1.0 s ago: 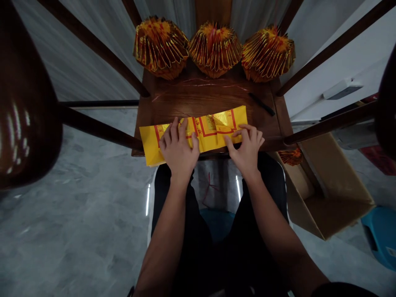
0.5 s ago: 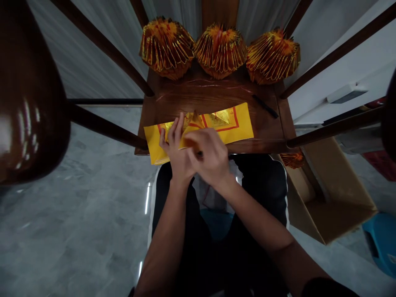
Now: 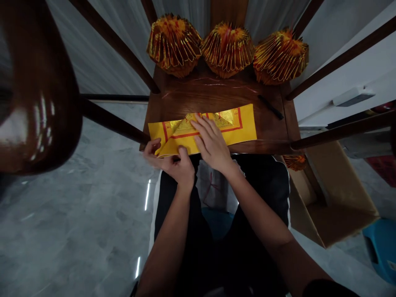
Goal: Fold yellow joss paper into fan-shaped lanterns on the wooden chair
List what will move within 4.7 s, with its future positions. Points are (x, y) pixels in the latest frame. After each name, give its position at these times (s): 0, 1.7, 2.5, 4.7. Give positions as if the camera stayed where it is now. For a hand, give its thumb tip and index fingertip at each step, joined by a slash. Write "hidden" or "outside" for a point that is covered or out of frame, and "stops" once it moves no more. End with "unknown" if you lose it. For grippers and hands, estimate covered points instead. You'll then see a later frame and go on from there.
right hand: (198, 137)/(191, 121) (233, 137)/(240, 133) (193, 147)/(187, 145) (184, 132)/(179, 130)

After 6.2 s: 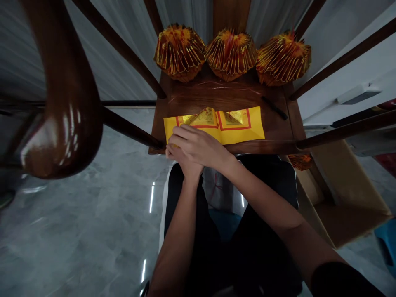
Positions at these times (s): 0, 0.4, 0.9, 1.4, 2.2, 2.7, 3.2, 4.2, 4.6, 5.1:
yellow joss paper with red and gold print: (214, 127) (218, 127) (215, 129) (212, 130) (206, 130) (200, 132) (205, 135) (196, 136) (197, 136) (201, 134)
left hand: (191, 141)/(190, 138) (195, 143)/(190, 137) (193, 135)/(189, 131) (193, 136)/(189, 130) (192, 135)/(189, 130) (189, 136)/(187, 130) (187, 139)/(186, 133) (193, 145)/(189, 136) (188, 143)/(190, 139) (202, 145)/(194, 133)
right hand: (176, 144)/(170, 149) (191, 141)/(179, 145) (252, 121)/(253, 120) (244, 136)/(251, 130) (225, 141)/(239, 136) (223, 129)/(235, 128) (226, 127)/(231, 128) (193, 134)/(183, 129) (218, 118)/(214, 112) (210, 128)/(216, 119)

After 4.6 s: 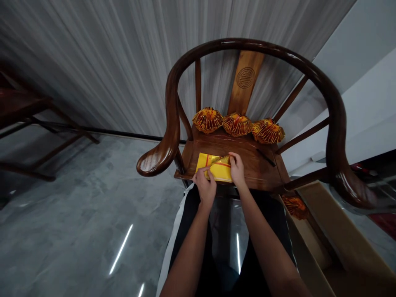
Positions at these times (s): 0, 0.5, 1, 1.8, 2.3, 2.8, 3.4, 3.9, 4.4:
yellow joss paper with red and gold print: (215, 167) (218, 167) (229, 165) (232, 169) (232, 166) (231, 167) (234, 168) (238, 172) (239, 173)
left hand: (208, 171)/(209, 169) (218, 174)/(214, 165) (228, 179)/(228, 164) (220, 179)/(219, 176) (218, 180)/(218, 176) (217, 182)/(217, 179) (219, 185)/(219, 180) (221, 188)/(222, 183) (228, 186)/(231, 183)
right hand: (231, 158)/(228, 153) (226, 163)/(228, 158) (230, 180)/(238, 165) (230, 182)/(239, 174) (231, 181)/(233, 183) (229, 183)/(232, 184) (231, 186)/(234, 186) (234, 188)/(237, 187) (238, 189)/(246, 187)

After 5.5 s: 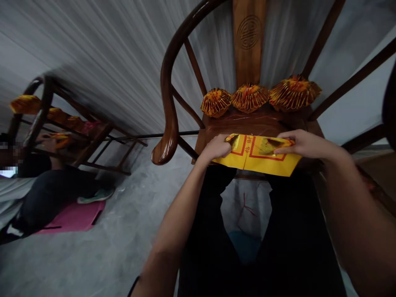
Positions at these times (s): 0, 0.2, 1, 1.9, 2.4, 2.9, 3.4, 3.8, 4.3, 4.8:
yellow joss paper with red and gold print: (257, 153) (251, 150) (250, 150) (249, 147) (239, 153) (237, 150) (238, 150) (237, 150) (240, 148) (243, 146)
left hand: (225, 155)/(230, 149) (226, 150)/(228, 147) (232, 171)/(231, 141) (230, 168)/(232, 141) (259, 151)/(256, 136) (259, 149)/(257, 135) (244, 149)/(256, 147) (267, 164)/(260, 139) (238, 143)/(238, 148) (217, 148)/(213, 152)
right hand: (271, 155)/(277, 152) (264, 142)/(274, 137) (263, 140)/(262, 137) (267, 135)/(264, 134) (265, 137)/(262, 136) (271, 149)/(269, 135) (265, 147)/(269, 149) (265, 144)/(262, 144) (254, 138)/(250, 131) (237, 156)/(234, 143)

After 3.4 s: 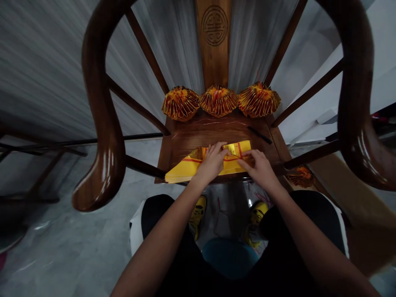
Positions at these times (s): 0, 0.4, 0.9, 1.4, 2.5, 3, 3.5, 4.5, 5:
left hand: (217, 160)/(230, 156) (242, 175)/(233, 149) (212, 155)/(212, 161) (188, 165)/(183, 172) (214, 164)/(210, 152) (221, 175)/(208, 154) (222, 176)/(208, 153) (223, 170)/(216, 143) (223, 164)/(217, 153)
right hand: (239, 158)/(242, 159) (240, 156)/(236, 155) (229, 151)/(223, 141) (211, 170)/(206, 154) (216, 171)/(210, 163) (237, 156)/(239, 138) (230, 168)/(225, 159) (215, 178)/(210, 176) (226, 158)/(224, 153)

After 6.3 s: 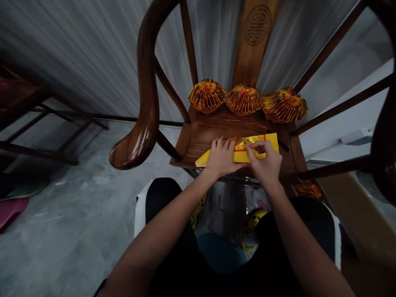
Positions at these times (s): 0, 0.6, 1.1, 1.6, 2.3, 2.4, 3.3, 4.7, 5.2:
yellow joss paper with red and gold print: (238, 151) (244, 153) (244, 155) (244, 154) (249, 152) (249, 151) stops
left hand: (243, 162)/(232, 141) (239, 159)/(235, 148) (225, 153)/(225, 152) (206, 155)/(207, 146) (226, 171)/(219, 145) (227, 172)/(220, 145) (223, 171)/(221, 142) (225, 167)/(220, 145) (218, 171)/(213, 150)
right hand: (247, 147)/(250, 149) (242, 158)/(238, 152) (231, 163)/(232, 145) (223, 169)/(225, 148) (229, 166)/(230, 144) (232, 158)/(229, 143) (230, 156)/(223, 144) (223, 160)/(220, 146) (219, 163)/(216, 149)

